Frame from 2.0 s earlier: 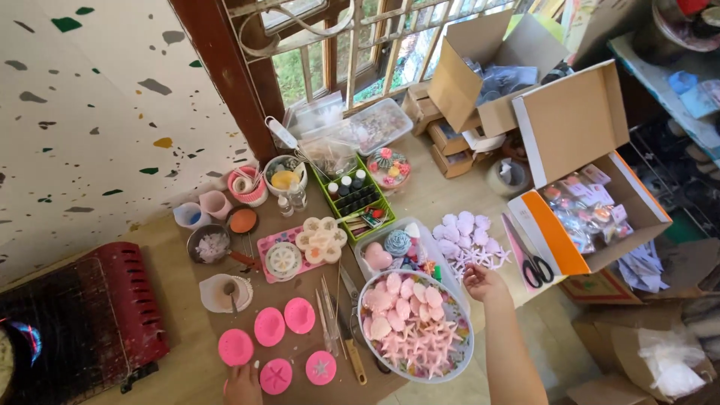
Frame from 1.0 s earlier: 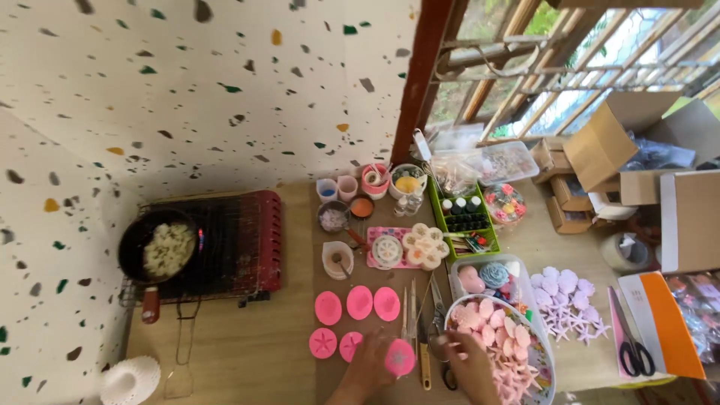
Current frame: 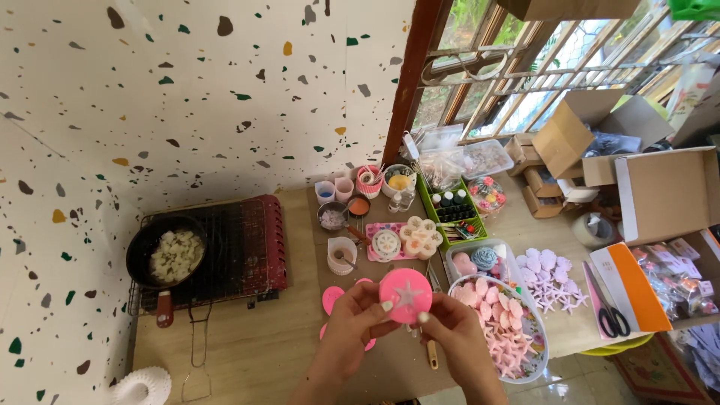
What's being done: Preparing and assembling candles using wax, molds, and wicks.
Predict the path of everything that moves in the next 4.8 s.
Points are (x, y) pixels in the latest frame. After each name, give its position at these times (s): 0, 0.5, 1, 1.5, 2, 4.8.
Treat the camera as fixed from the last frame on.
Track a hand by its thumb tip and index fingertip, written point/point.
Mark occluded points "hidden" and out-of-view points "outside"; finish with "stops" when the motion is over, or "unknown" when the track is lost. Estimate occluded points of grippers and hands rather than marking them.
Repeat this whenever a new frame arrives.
round pink starfish mold: (405, 296) (403, 313) (397, 309) (406, 329) (408, 314) (347, 307)
pale lilac wax starfish: (407, 295) (404, 314) (397, 312) (408, 334) (451, 298) hidden
metal spoon: (345, 260) (345, 260) (345, 260) (345, 260) (345, 260) (177, 276)
left hand: (383, 298)/(388, 292) (377, 288)/(394, 302) (374, 287)/(395, 292) (388, 301)/(401, 315) (396, 302)/(396, 314) (261, 382)/(266, 378)
right hand: (426, 309)/(417, 301) (430, 322)/(416, 310) (413, 328)/(416, 303) (409, 349)/(407, 319) (463, 304)/(465, 288) (206, 277)/(195, 271)

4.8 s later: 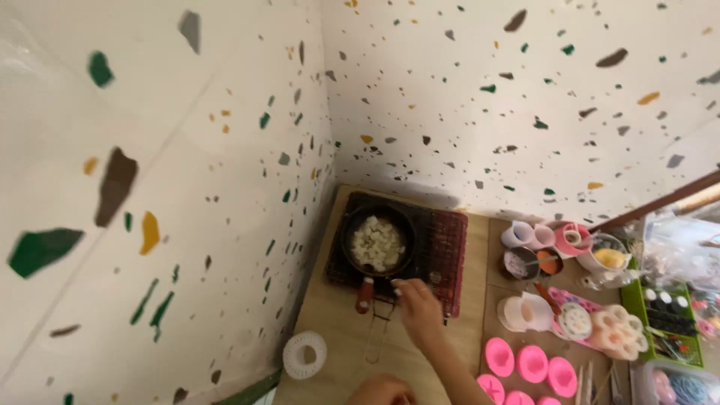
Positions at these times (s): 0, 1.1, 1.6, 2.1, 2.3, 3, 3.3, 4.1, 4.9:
metal spoon: (388, 280) (388, 252) (406, 251) (387, 262) (402, 241) (374, 263) (403, 251) (388, 265) (376, 267)
left hand: outside (326, 355)/(326, 349) (324, 353)/(325, 347) (323, 356)/(325, 345) (322, 356)/(324, 345) (321, 357)/(320, 332) stops
right hand: (404, 290)/(398, 280) (409, 265)/(404, 260) (425, 265)/(422, 258) (401, 274)/(398, 266) (416, 262)/(412, 251) (397, 277)/(394, 271) (413, 269)/(410, 258) (403, 274)/(400, 265) (397, 279)/(393, 271)

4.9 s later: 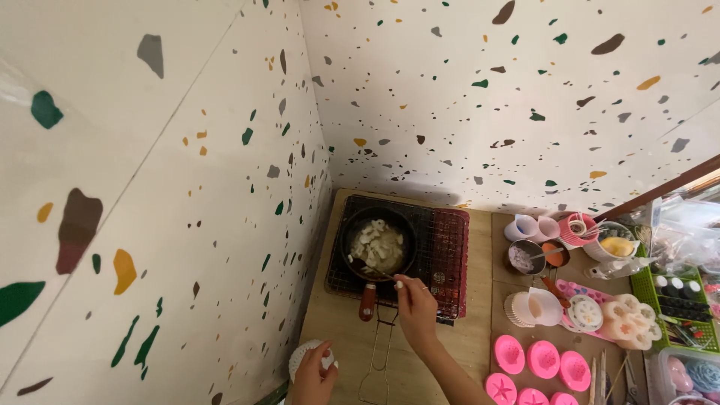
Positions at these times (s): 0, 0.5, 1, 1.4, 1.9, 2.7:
metal spoon: (380, 272) (415, 244) (383, 273) (415, 246) (401, 266) (553, 323)
left hand: (332, 367)/(330, 342) (331, 369)/(329, 346) (333, 370)/(329, 346) (331, 368)/(328, 344) (331, 372)/(329, 349) (387, 400)/(388, 380)
right hand: (402, 283)/(398, 275) (428, 262)/(425, 252) (411, 283)/(407, 276) (430, 266)/(428, 254) (411, 281)/(408, 270) (568, 352)/(567, 344)

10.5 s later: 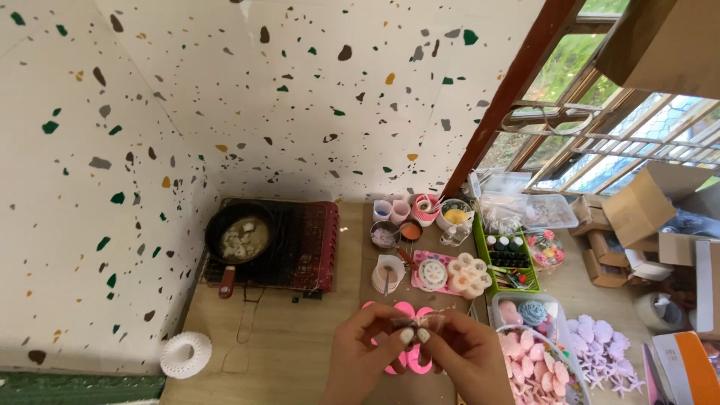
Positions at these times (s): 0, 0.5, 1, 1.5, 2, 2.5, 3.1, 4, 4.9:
small clear zip bag of dye: (413, 324) (403, 335) (399, 341) (401, 349) (401, 344) (399, 344) (384, 374) (349, 364) (250, 378)
left hand: (394, 326)/(399, 310) (400, 339)/(396, 328) (396, 343)/(390, 333) (393, 351)/(396, 346) (386, 339)/(393, 335) (384, 325)/(393, 330) (381, 369)/(379, 371) (327, 357)/(327, 342) (233, 387)/(237, 379)
right hand: (427, 336)/(421, 327) (416, 342)/(415, 326) (409, 350)/(411, 336) (409, 353)/(404, 347) (416, 353)/(417, 339) (421, 356)/(415, 357) (388, 384)/(391, 383) (369, 351)/(363, 344) (358, 318)/(368, 306)

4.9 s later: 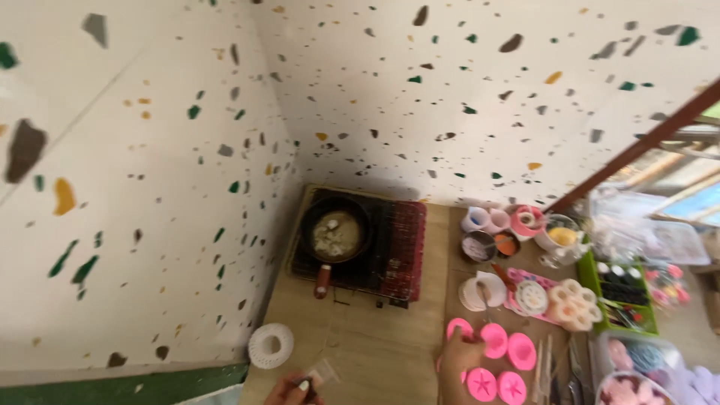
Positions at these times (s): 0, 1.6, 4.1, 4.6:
metal spoon: (485, 301) (347, 255) (507, 308) (507, 308)
left hand: (303, 383)/(307, 375) (288, 384)/(291, 378) unknown
right hand: (441, 339)/(453, 328) (365, 264)/(362, 256) (398, 319)/(395, 331) (326, 278)/(331, 284)

